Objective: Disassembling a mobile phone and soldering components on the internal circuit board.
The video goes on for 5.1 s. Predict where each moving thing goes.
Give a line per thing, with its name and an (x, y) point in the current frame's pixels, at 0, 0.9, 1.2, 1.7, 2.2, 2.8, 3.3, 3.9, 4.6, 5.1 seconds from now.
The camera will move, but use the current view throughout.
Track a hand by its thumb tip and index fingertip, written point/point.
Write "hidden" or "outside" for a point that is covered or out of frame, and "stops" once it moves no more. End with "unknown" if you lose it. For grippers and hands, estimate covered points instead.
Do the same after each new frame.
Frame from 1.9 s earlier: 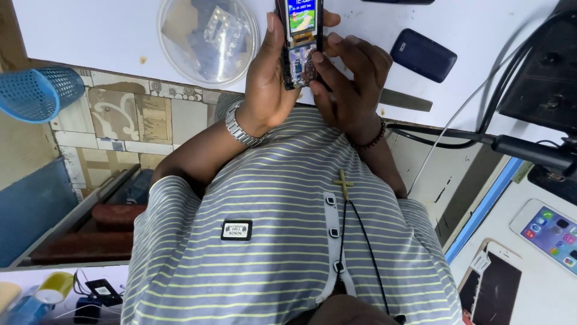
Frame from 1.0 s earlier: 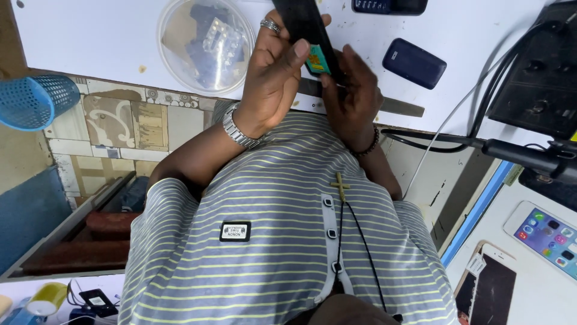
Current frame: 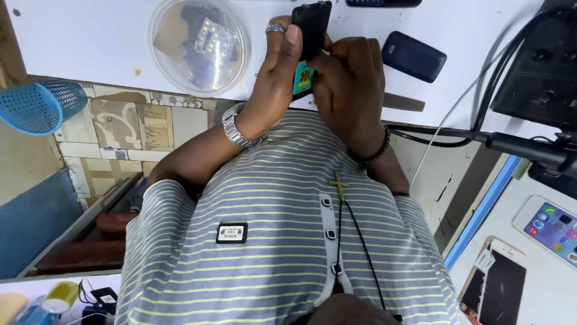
black phone with exposed circuit board: (307, 47) (305, 55) (313, 53) (356, 48) (353, 43) (340, 35) (309, 36) stops
teal phone battery: (304, 79) (306, 86) (373, 72) hidden hidden (509, 3) outside (425, 66) (396, 72) (340, 79)
dark blue keypad phone: (383, 2) (383, 2) (383, 2) (383, 2) (383, 2) (383, 2) outside (352, 42) (348, 40) (351, 48)
left hand: (293, 33)/(310, 35) (287, 28)/(308, 26) (290, 27)/(329, 50) (306, 23)/(334, 28) (301, 16)/(331, 23) (340, 62)/(335, 28) outside (327, 31)/(372, 28) (319, 41)/(351, 23) (322, 48)/(352, 25)
right hand: (324, 62)/(315, 64) (299, 92)/(304, 72) (375, 68)/(380, 56) unknown

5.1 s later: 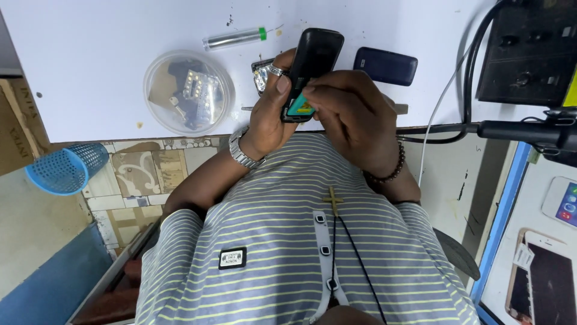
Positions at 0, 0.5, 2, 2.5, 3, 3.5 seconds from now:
black phone with exposed circuit board: (265, 74) (265, 74) (265, 74) (265, 74) (283, 71) (299, 68)
dark blue keypad phone: (311, 74) (304, 71) (327, 80) (320, 51) (316, 65) (378, 39)
dark blue phone back cover: (385, 66) (385, 66) (330, 76) (322, 48) hidden hidden
left hand: (285, 79)/(309, 55) (290, 90)/(302, 63) (323, 96)/(324, 64) (310, 77)/(311, 36) (304, 72)/(294, 25) (292, 69)/(273, 27)
right hand: (315, 98)/(310, 91) (302, 101)/(300, 91) (356, 84)/(361, 55) (324, 87)/(335, 22) (326, 79)/(319, 39) (385, 48)/(395, 10)

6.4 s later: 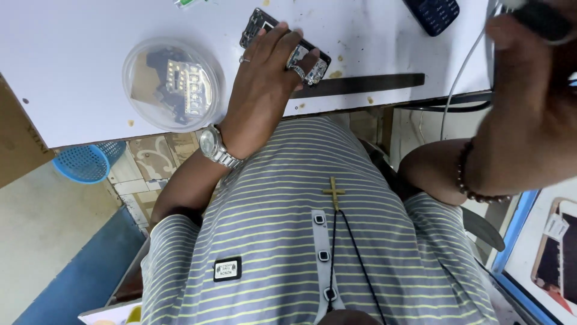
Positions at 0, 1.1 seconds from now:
black phone with exposed circuit board: (285, 47) (270, 57)
soldering iron: (532, 14) (428, 22)
solder wire tube with green cap: (184, 2) (200, 15)
left hand: (300, 79)/(315, 52) (188, 12)/(191, 17)
right hand: (483, 24)/(513, 27) outside/(431, 11)

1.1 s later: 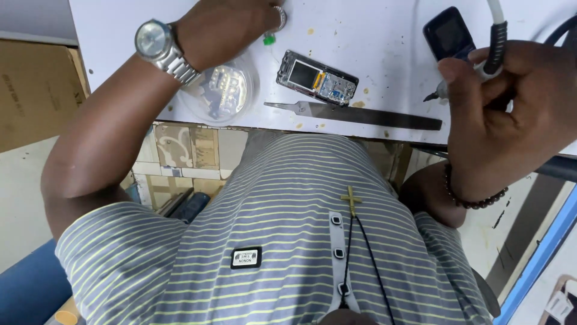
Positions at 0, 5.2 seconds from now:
solder wire tube with green cap: (270, 32) (249, 51)
left hand: (256, 27)/(258, 32) (350, 108)/(362, 95)

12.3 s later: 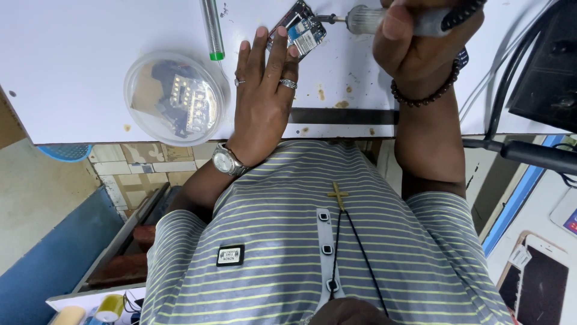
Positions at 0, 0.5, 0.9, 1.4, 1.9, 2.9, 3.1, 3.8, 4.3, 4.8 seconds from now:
black phone with exposed circuit board: (290, 38) (270, 53) (270, 55) (269, 54) (270, 53) (267, 49) stops
soldering iron: hidden hidden (377, 58) (374, 56) (379, 48) (370, 51) (370, 52) (368, 47) (373, 43) (370, 42)
left hand: (292, 72)/(296, 50) (289, 76)/(290, 70) (287, 81)/(298, 61) (288, 81)/(298, 61) (287, 80)/(299, 61) (281, 80)/(294, 57) stops

